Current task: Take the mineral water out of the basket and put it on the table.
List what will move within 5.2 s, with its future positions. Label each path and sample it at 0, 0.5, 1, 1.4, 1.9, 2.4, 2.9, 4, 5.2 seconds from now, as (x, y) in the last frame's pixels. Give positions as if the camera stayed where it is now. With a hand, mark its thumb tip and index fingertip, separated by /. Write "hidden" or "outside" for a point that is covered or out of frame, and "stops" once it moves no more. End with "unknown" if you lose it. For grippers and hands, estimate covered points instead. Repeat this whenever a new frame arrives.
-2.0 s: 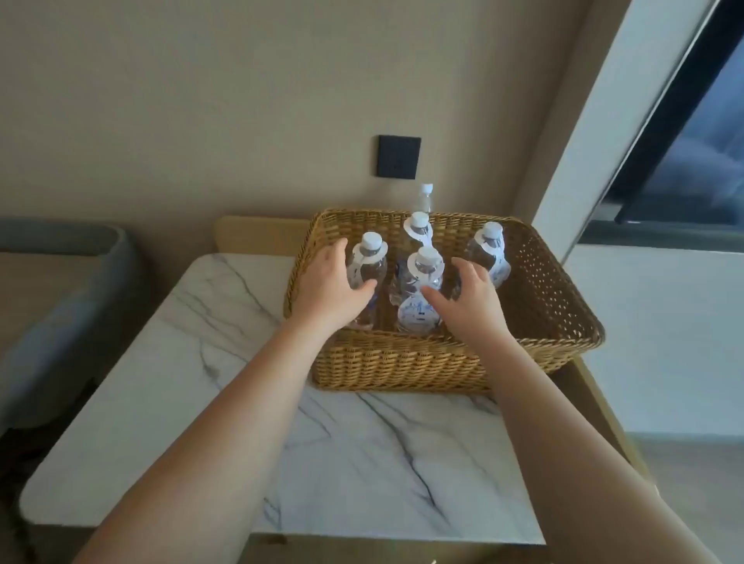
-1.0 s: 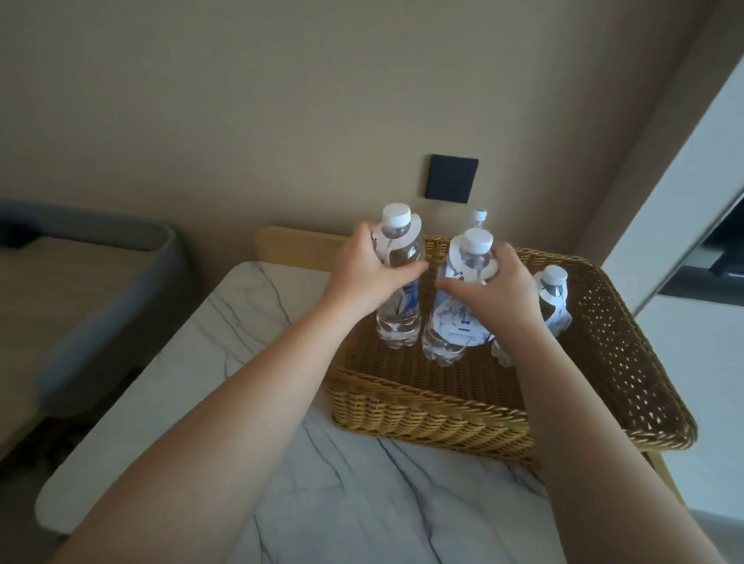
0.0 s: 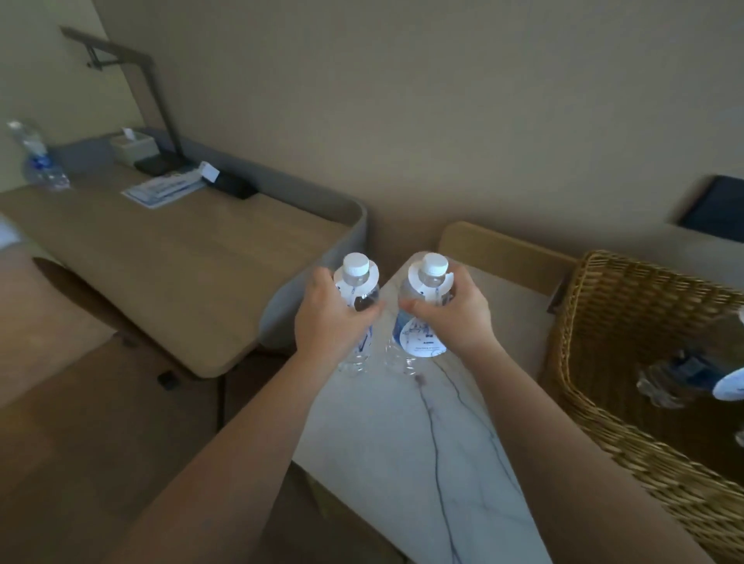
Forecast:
clear water bottle with blue band: (356, 316) (345, 335) (345, 345) stops
clear water bottle with blue band: (420, 315) (401, 328) stops
clear water bottle with blue band: (695, 363) (695, 363) (695, 363) (695, 363) (695, 363) (706, 356) (721, 343) (433, 346) (414, 427)
clear water bottle with blue band: outside outside outside outside outside outside outside (541, 361) (496, 430)
white and blue paper neck tag: (352, 295) (341, 314) (339, 327) (337, 336) stops
white and blue paper neck tag: (424, 324) (400, 339) (407, 333) stops
white and blue paper neck tag: (730, 381) (730, 381) (730, 381) (730, 381) (730, 381) outside outside (468, 358) (444, 432)
white and blue paper neck tag: outside outside outside outside outside outside outside (579, 401) (513, 458)
left hand: (384, 299)/(340, 286) (378, 321)/(326, 303) (392, 290)/(342, 243) (609, 316)/(586, 250) outside outside/(715, 310) outside (487, 364)/(448, 296) (455, 458)/(411, 396)
right hand: (401, 300)/(428, 276) (376, 317)/(408, 290) (422, 294)/(455, 265) (645, 332)/(689, 309) outside outside outside (532, 357)/(575, 325) (486, 436)/(519, 395)

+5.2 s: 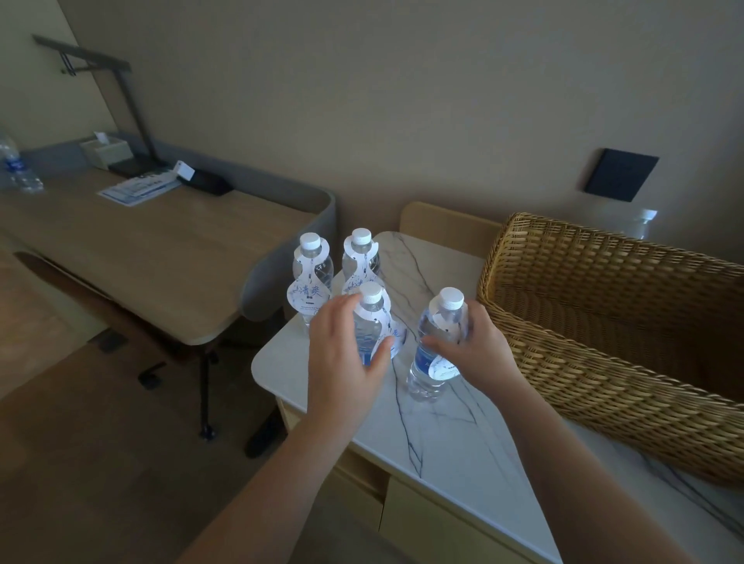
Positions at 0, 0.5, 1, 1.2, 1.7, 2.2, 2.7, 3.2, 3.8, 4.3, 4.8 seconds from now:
clear water bottle with blue band: (437, 343) (444, 343) (515, 382) (552, 401) (566, 410) (557, 408) (593, 426) stops
white and blue paper neck tag: (446, 354) (454, 351) (537, 394) (580, 416) (600, 436) (633, 410) (714, 480) (675, 553) outside outside outside
left hand: (394, 338)/(361, 297) (450, 331)/(436, 300) (519, 377)/(512, 347) (562, 396)/(550, 362) (588, 415)/(562, 372) (591, 421)/(578, 369) (633, 436)/(604, 387) (634, 440)/(607, 386) (633, 438)/(610, 385) (638, 440)/(612, 384) (606, 431)/(557, 374)
right hand: (423, 335)/(450, 308) (466, 332)/(460, 311) (551, 368)/(540, 350) (601, 385)/(584, 371) (622, 437)/(616, 435) (654, 395)/(647, 389) (741, 473)/(731, 463) outside/(719, 543) outside/(716, 556) (698, 554)/(725, 543) (617, 490)/(618, 471)

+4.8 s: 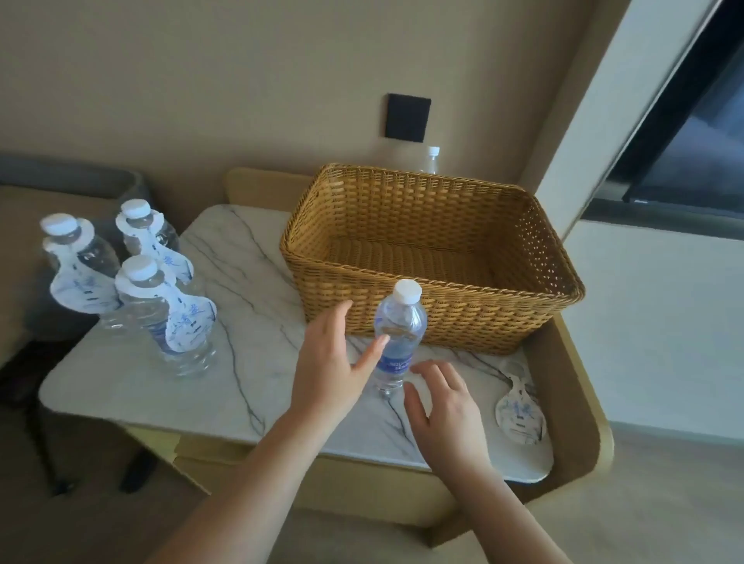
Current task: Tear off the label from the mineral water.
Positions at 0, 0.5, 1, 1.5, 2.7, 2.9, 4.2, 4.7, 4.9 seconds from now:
clear water bottle with blue band: (167, 317) (167, 317) (163, 318) (157, 316) (289, 333) (325, 333) (338, 326) stops
white and blue paper neck tag: (186, 315) (186, 315) (168, 325) (158, 326) (368, 324) (465, 370) (517, 405) (511, 411) (511, 411)
left hand: (386, 338)/(351, 302) (163, 348)/(132, 317) (140, 312)/(135, 266) (121, 308)/(143, 265) (298, 340)/(285, 293) (335, 344)/(323, 293) (351, 341)/(335, 287) (352, 341)/(333, 286) (329, 346)/(303, 297)
right hand: (408, 384)/(410, 368) (238, 344)/(242, 326) (188, 321)/(198, 318) (162, 342)/(175, 347) (372, 339)/(381, 331) (472, 383)/(475, 379) (486, 429)/(498, 411) (424, 428)/(434, 404) (350, 415)/(358, 387)

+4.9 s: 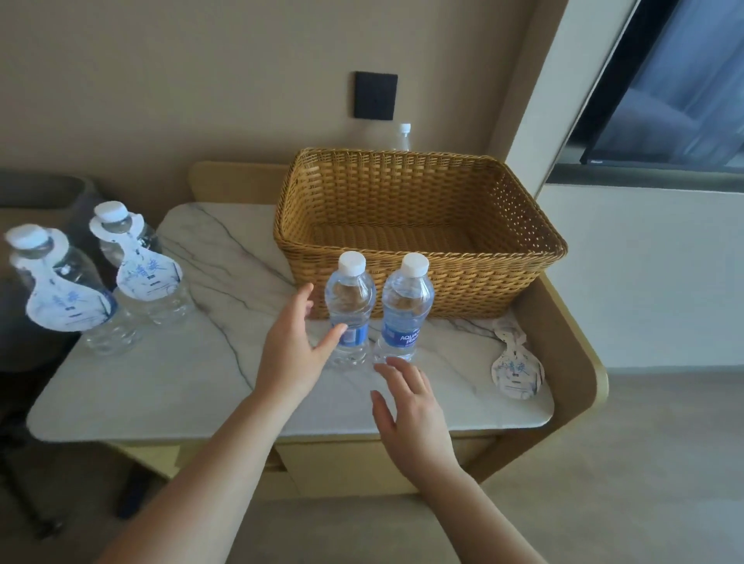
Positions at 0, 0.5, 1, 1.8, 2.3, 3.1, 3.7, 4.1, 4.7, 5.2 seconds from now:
clear water bottle with blue band: (70, 291) (70, 291) (84, 290) (179, 283) (196, 292) stops
clear water bottle with blue band: (142, 264) (142, 264) (142, 264) (234, 292) (245, 305) stops
white and blue paper neck tag: (60, 294) (60, 294) (66, 270) (167, 266) (185, 273) (186, 298) stops
white and blue paper neck tag: (143, 266) (143, 266) (146, 262) (236, 298) (255, 301) (257, 268) (517, 347) (509, 355) (515, 359) (517, 365)
left hand: (343, 328)/(309, 284) (82, 334)/(35, 314) (84, 263)/(45, 256) (186, 265)/(158, 254) (206, 277)/(186, 262) (185, 255)/(144, 222) (431, 302)/(437, 267) (417, 313)/(431, 283) (419, 314)/(433, 287) (422, 315)/(439, 263)
right hand: (374, 391)/(376, 364) (189, 346)/(196, 313) (89, 251)/(145, 209) (198, 284)/(231, 256) (200, 299)/(261, 259) (251, 277)/(253, 278) (529, 357)/(533, 352) (528, 361)/(526, 357) (491, 378)/(507, 363) (451, 371)/(474, 349)

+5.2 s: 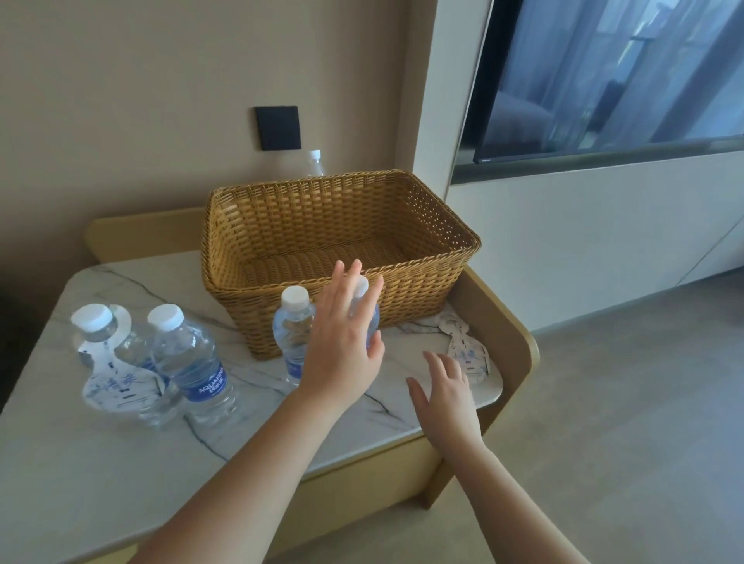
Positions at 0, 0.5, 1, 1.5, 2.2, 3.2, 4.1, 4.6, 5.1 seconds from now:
clear water bottle with blue band: (126, 366) (126, 366) (114, 369) (72, 388) (69, 398) stops
white and blue paper neck tag: (117, 377) (117, 377) (99, 376) (82, 387) (44, 375) (420, 343) (463, 344) (468, 341) (468, 355)
left hand: (373, 331)/(377, 280) (62, 358)/(29, 327) (75, 386)/(90, 329) (32, 395)/(14, 364) (44, 389)/(11, 358) (336, 342)/(341, 306) (377, 322)/(371, 279) (377, 328)/(373, 281) (327, 322)/(268, 285)
right hand: (410, 375)/(425, 348) (165, 386)/(165, 355) (92, 409)/(112, 350) (76, 394)/(100, 357) (72, 372)/(75, 367) (436, 355)/(440, 352) (466, 359)/(483, 330) (442, 378)/(454, 345) (342, 339)/(373, 277)

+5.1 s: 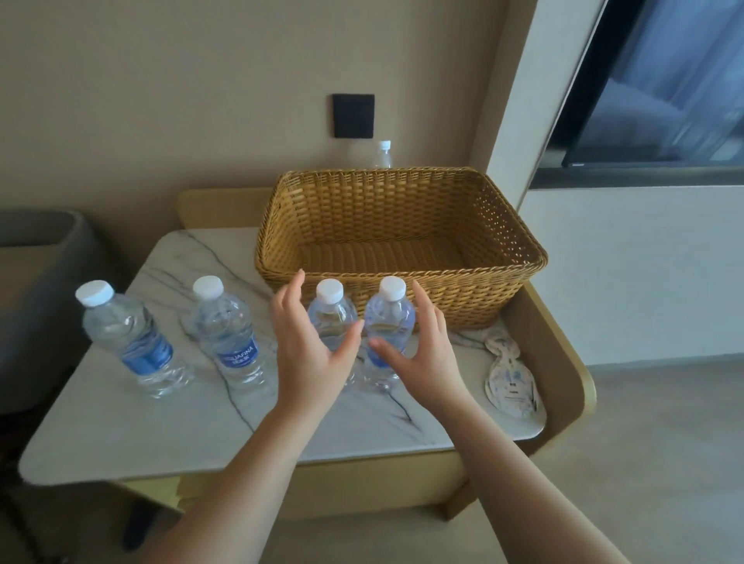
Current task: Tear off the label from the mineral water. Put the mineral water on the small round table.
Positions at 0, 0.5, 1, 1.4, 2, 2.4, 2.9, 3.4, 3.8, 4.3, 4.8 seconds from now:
clear water bottle with blue band: (332, 329) (334, 335) (294, 425) outside hidden hidden hidden hidden hidden hidden hidden
clear water bottle with blue band: (386, 331) (388, 332) (374, 381) outside hidden hidden hidden hidden hidden hidden hidden
left hand: (356, 320)/(305, 275) (360, 333)/(332, 304) (327, 398)/(282, 383) outside unknown
right hand: (368, 340)/(413, 282) (355, 339)/(388, 289) (349, 401)/(367, 340) outside/(116, 560) unknown

